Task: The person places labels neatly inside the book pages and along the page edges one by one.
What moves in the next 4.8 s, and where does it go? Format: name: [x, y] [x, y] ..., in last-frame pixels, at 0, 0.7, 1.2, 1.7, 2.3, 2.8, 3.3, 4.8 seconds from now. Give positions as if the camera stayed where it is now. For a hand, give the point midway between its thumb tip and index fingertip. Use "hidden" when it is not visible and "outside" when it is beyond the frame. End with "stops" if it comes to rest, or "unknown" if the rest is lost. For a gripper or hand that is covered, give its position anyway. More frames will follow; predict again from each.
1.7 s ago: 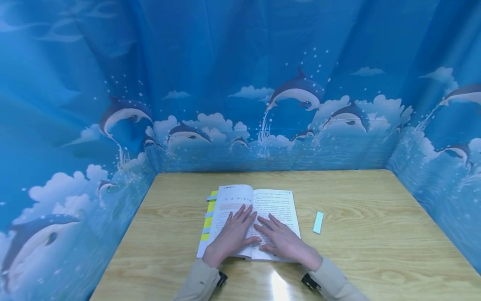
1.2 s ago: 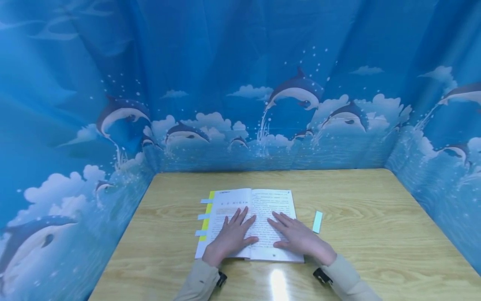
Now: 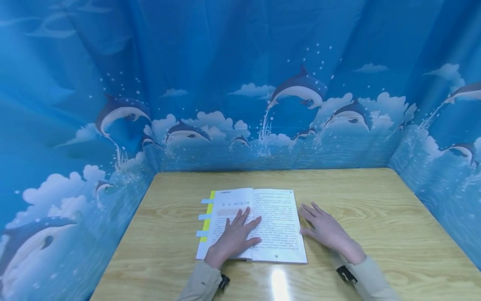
right hand: [299, 221] [316, 224] [315, 219] [318, 217] [318, 216] [319, 215] [320, 212] [319, 209]

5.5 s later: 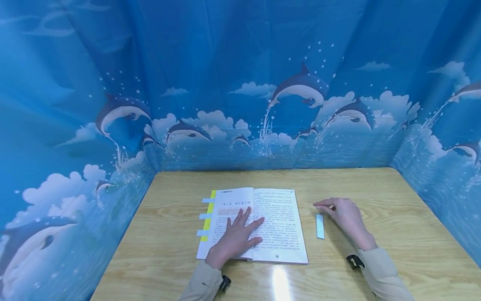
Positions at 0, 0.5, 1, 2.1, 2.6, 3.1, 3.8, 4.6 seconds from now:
light blue sticky label: [325, 207] [321, 203] [319, 204] [301, 205] [303, 205] stops
right hand: [317, 205] [315, 203] [311, 202] [295, 205] [295, 207] [295, 207] [304, 198] [318, 221]

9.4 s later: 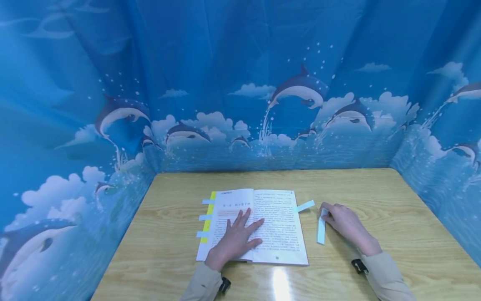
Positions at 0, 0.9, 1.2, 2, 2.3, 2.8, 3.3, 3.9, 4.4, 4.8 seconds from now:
light blue sticky label: [324, 212] [324, 210] [325, 208] [328, 211] [329, 211] [325, 213] [309, 217] [301, 218] stops
right hand: [321, 217] [322, 213] [322, 212] [321, 214] [323, 209] [316, 213] [301, 215] [296, 218] stops

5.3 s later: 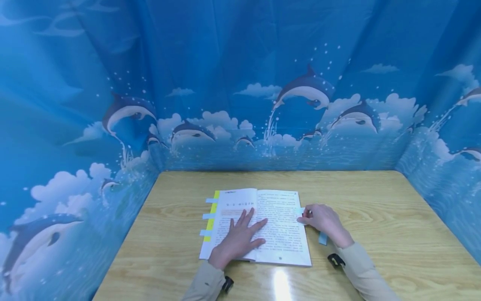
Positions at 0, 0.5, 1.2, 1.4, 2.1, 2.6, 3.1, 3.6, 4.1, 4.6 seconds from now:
light blue sticky label pad: [323, 238] [323, 238] [323, 238] [323, 238] [324, 233] [332, 228] [332, 231] stops
right hand: [302, 221] [303, 225] [321, 216] [323, 218] [322, 235] [330, 232] [331, 225] [331, 222] stops

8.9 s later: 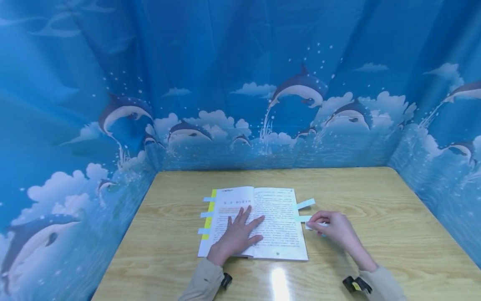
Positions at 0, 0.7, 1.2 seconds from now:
light blue sticky label: [316, 226] [305, 231] [306, 231]
right hand: [308, 224] [299, 232] [300, 233]

